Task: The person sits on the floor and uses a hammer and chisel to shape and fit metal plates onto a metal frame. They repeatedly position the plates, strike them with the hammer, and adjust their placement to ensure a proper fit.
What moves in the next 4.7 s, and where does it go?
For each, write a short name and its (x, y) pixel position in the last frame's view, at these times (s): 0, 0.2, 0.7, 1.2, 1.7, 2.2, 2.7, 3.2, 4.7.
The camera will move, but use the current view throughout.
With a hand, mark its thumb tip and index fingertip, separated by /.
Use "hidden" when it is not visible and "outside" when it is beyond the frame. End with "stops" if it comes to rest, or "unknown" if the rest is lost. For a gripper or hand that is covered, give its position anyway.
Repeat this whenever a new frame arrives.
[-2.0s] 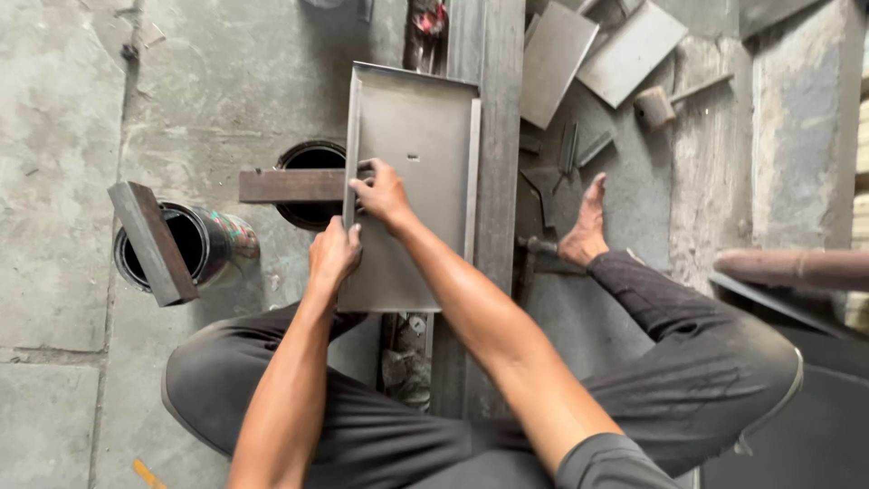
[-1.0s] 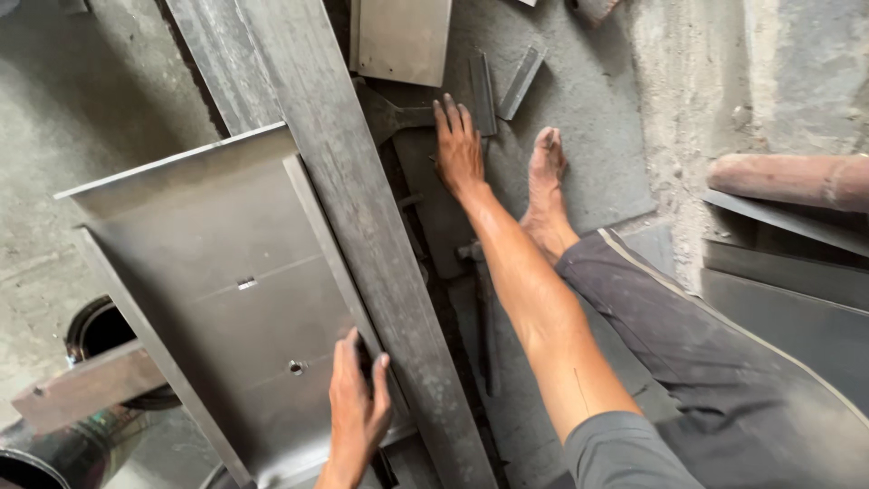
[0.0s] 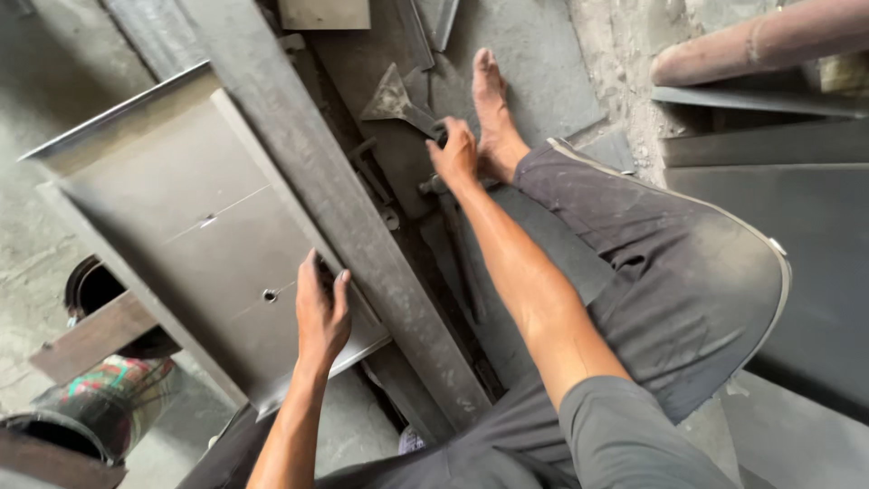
ball-peen hammer with wooden handle: (455, 242) (455, 242) (455, 242) (455, 242) (449, 214) outside outside outside outside
wide flat steel chisel: (405, 109) (395, 105) (407, 105) (268, 327) (260, 344) (273, 359) (287, 361) (230, 302) (117, 166)
left hand: (343, 278)/(314, 254) (339, 277)/(309, 252) (368, 260)/(302, 233) (328, 276)/(324, 274) (307, 293)/(301, 283) (347, 261)/(347, 266) (353, 255)/(354, 263) (322, 207)/(316, 212) (250, 85)/(248, 96)
right hand: (428, 147)/(445, 131) (422, 147)/(435, 141) (431, 134)/(445, 112) (409, 163)/(427, 136) (430, 195)/(452, 190) (334, 452)/(216, 436) (292, 448)/(203, 434) (200, 402)/(70, 359) outside

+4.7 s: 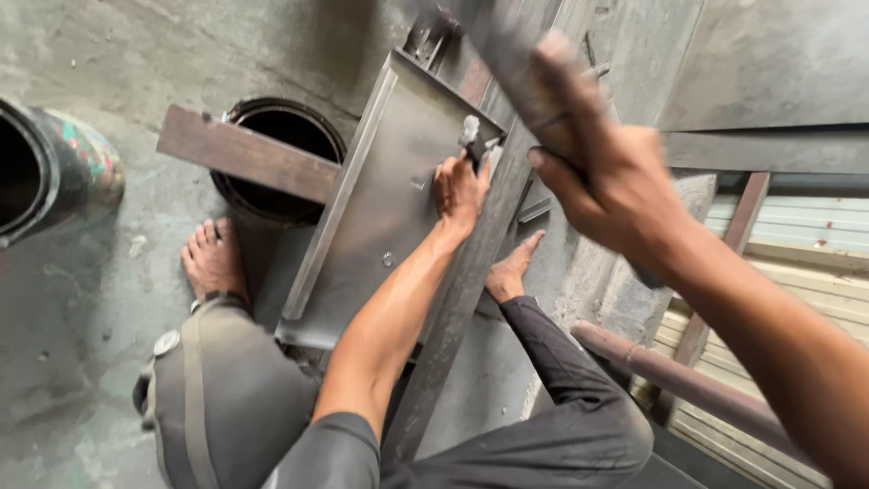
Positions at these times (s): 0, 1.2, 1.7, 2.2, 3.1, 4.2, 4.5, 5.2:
ball-peen hammer with wooden handle: (543, 95) (438, 304) (441, 307) (555, 282) (512, 324) (512, 324) (512, 324) (476, 330)
wide flat steel chisel: (474, 147) (422, 257) (409, 273) (401, 274) (383, 284) (431, 286) (407, 273) (381, 269)
short flat dark steel bar: (512, 198) (512, 198) (512, 198) (512, 198) (512, 198) (440, 281) (416, 279) hidden
left hand: (487, 159)/(472, 158) (441, 263)/(427, 261) (426, 287)/(414, 282) (414, 283)/(393, 285) (371, 280)/(372, 288) (453, 304)/(429, 296) (414, 287)/(401, 277) (400, 243)/(385, 247)
right hand: (522, 141)/(538, 17) (475, 357)/(443, 280) (478, 355)/(441, 292) (564, 350)/(594, 299) (455, 276)/(467, 277) (458, 320)/(460, 317) (498, 285)/(497, 285) (462, 294)/(466, 311)

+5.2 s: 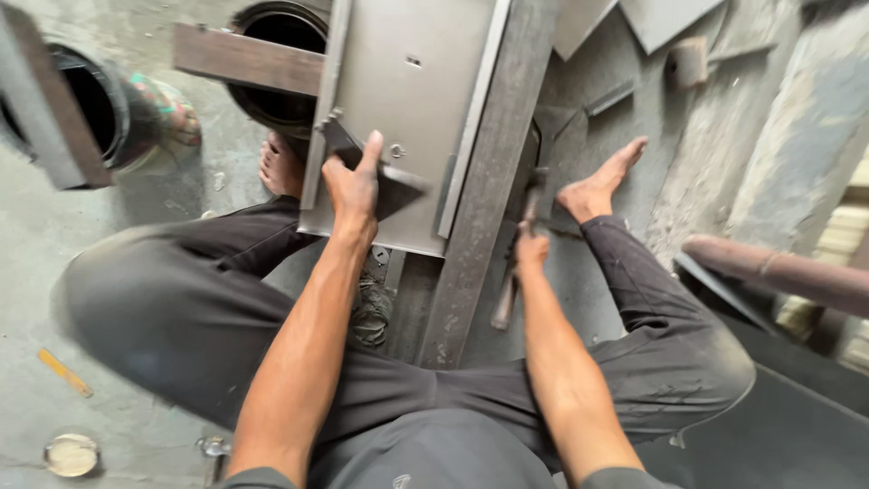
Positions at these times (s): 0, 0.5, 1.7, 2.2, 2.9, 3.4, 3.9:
ball-peen hammer with wooden handle: (521, 247) (524, 267) outside (220, 160) outside outside outside
wide flat steel chisel: (369, 170) (413, 166) (448, 170) (435, 156) (461, 131) (467, 122) (465, 69)
left hand: (379, 137)/(375, 148) (428, 167)/(422, 177) (460, 179)/(448, 174) (445, 159)/(442, 167) (468, 142)/(454, 135) (475, 129)/(464, 128) (477, 89)/(466, 91)
right hand: (519, 214)/(527, 234) (573, 254)/(623, 172) (338, 224)/(253, 146) (448, 171)/(428, 50) (353, 103)/outside (429, 23)/outside outside

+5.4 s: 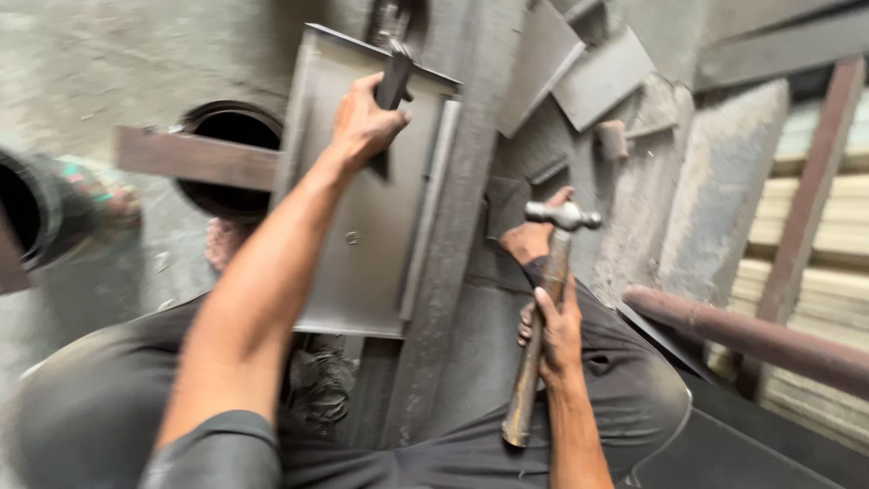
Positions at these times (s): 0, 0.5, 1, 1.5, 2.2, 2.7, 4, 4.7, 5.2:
ball-peen hammer with wooden handle: (547, 306) (556, 297) (542, 315) (520, 320) (339, 318) (126, 191) (322, 229) (404, 157) (464, 97)
wide flat steel chisel: (390, 98) (434, 122) (407, 258) (400, 275) (360, 258) (359, 264) (373, 227) (383, 170) (379, 125)
left hand: (415, 115)/(402, 96) (435, 146)/(437, 100) (403, 246)/(420, 220) (407, 268)/(415, 230) (399, 245)/(393, 254) (400, 249)/(390, 250) (408, 218)/(392, 210) (423, 167)/(412, 166) (422, 129)/(416, 133)
right hand: (542, 294)/(559, 267) (546, 287)/(569, 255) (531, 303)/(556, 265) (510, 305)/(538, 261) (406, 326)/(380, 239) (311, 263)/(261, 174) (401, 255)/(358, 193) (435, 190)/(406, 118) (401, 159)/(385, 90)

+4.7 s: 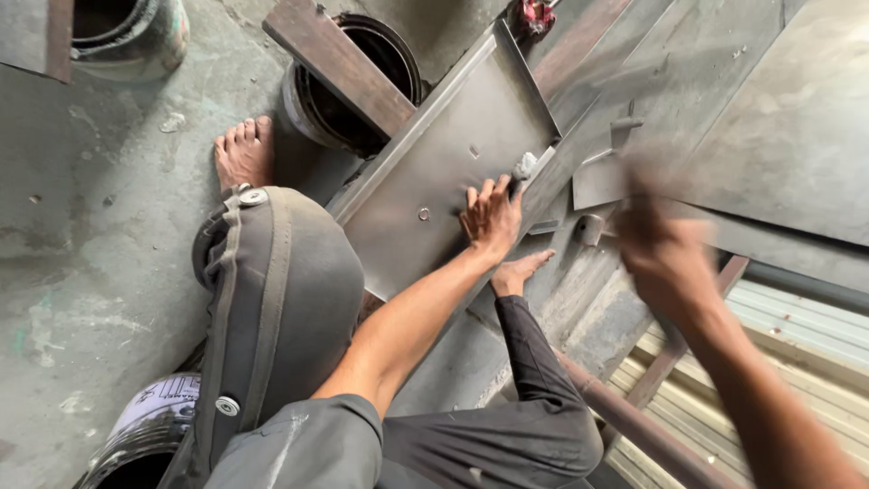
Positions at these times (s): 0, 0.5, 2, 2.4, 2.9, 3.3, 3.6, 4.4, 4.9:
steel sheet tray with folded edges: (445, 174) (445, 174) (445, 174) (445, 174) (528, 216) (514, 226) (479, 264) (408, 188) (418, 193)
ball-peen hammer with wooden handle: (649, 204) (781, 202) (515, 370) stops
wide flat steel chisel: (517, 181) (533, 141) (480, 313) (497, 342) (497, 342) (497, 342) (497, 342) (497, 342) (510, 341)
short flat dark steel bar: hidden hidden (468, 114) (459, 246) hidden hidden hidden (445, 291) (445, 291)
left hand: (522, 189)/(507, 182) (537, 157)/(522, 155) (509, 207)/(589, 159) (523, 280)/(568, 231) (569, 253)/(558, 224) (516, 234)/(525, 189) (485, 242)/(509, 210) (385, 196)/(402, 144) (418, 218)/(413, 156)
right hand: (602, 230)/(617, 163) (582, 190)/(601, 128) (476, 295)/(481, 296) (510, 287)/(502, 278) (541, 280)/(534, 262) (581, 283)/(562, 262) (570, 311)/(581, 309) (439, 310)/(450, 318) (437, 331)/(444, 315)

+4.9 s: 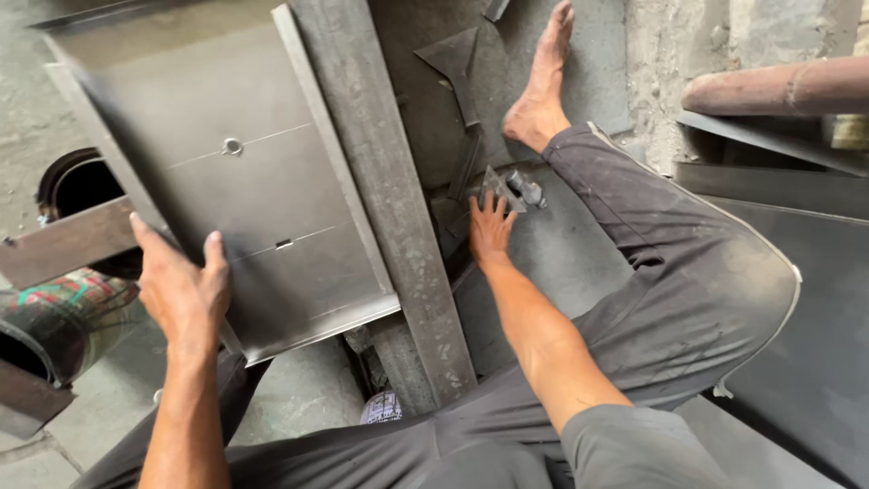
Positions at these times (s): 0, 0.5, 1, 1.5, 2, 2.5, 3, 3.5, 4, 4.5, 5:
steel sheet tray with folded edges: (238, 183) (258, 161) stops
ball-peen hammer with wooden handle: (486, 238) (486, 238) (507, 214) (473, 170) (211, 388) (84, 471) outside outside outside outside outside
wide flat steel chisel: (494, 201) (474, 177) (165, 323) (253, 324) (278, 308) (289, 282) (264, 198) (232, 123) (211, 71) (216, 45) (212, 46)
left hand: (214, 235)/(121, 211) (493, 205)/(432, 134) (303, 236)/(264, 227) (357, 211)/(350, 209) (382, 202)/(370, 208) (387, 183)/(379, 190) (374, 127)/(366, 134) (352, 63)/(337, 71) (334, 13)/(318, 22) (340, 3)/(326, 13) (338, 6)/(322, 4)
right hand: (476, 216)/(472, 195) (511, 157)/(513, 138) (478, 221)/(528, 220) (487, 197)/(517, 131) (377, 307)/(294, 244) (344, 343)/(215, 317) (221, 295)/(1, 146) (279, 159)/(77, 90) (244, 75)/outside (7, 78)/outside outside

